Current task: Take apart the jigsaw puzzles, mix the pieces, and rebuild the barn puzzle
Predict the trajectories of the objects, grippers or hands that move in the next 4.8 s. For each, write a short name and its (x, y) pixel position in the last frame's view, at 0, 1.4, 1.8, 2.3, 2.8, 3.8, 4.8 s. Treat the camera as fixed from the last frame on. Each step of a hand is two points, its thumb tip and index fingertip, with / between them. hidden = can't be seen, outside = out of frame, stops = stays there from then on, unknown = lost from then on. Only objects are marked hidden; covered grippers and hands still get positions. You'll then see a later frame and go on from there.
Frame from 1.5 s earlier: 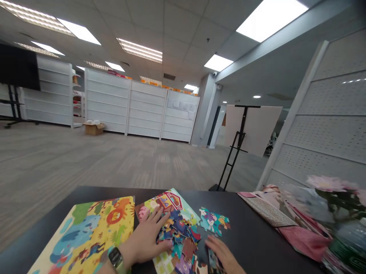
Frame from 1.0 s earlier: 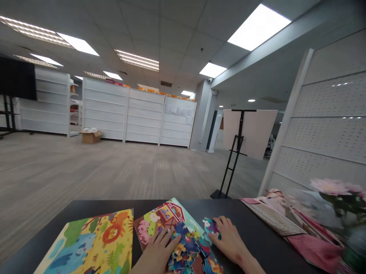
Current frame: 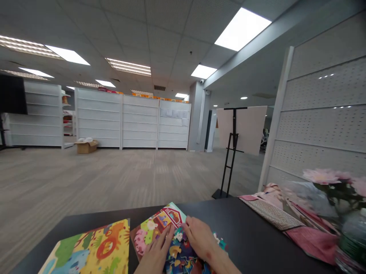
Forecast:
barn puzzle: (160, 231) (160, 231) (162, 234) (161, 234) (163, 232) (177, 233) (179, 234)
pile of loose puzzle pieces: (183, 255) (173, 257) (177, 260) (173, 254) (173, 254) (175, 254) (176, 252)
left hand: (164, 268)/(174, 230) (151, 238)/(150, 225) (144, 236)/(152, 219) (141, 224)/(146, 218) (142, 218)/(142, 216) (152, 235)/(154, 226) (156, 239)/(156, 230)
right hand: (183, 223)/(186, 232) (201, 258)/(197, 244) (198, 245)/(196, 238) (206, 247)/(195, 240) (197, 220)/(193, 223) (199, 224)/(194, 227) (193, 226)/(192, 225)

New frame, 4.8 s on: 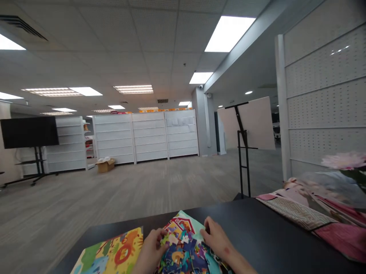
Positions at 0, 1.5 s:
barn puzzle: (183, 234) (180, 241)
pile of loose puzzle pieces: (186, 256) (180, 261)
left hand: (167, 244)/(167, 236) (163, 226)/(161, 225)

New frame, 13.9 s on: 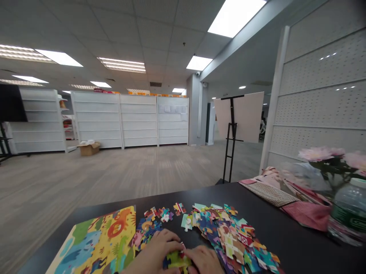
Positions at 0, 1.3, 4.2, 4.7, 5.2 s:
yellow jungle animal puzzle: (98, 244) (98, 244) outside outside outside
pile of loose puzzle pieces: (206, 237) (204, 239) (214, 240) stops
left hand: outside/(186, 253) (170, 243)/(165, 222) outside unknown

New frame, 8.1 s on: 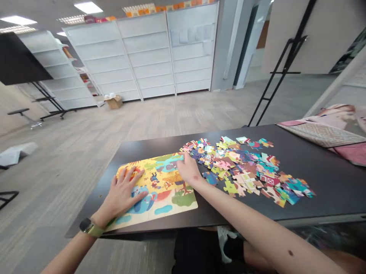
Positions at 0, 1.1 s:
left hand: (145, 190)/(143, 171) (118, 173)/(124, 170)
right hand: (179, 161)/(179, 153) (171, 173)/(177, 160)

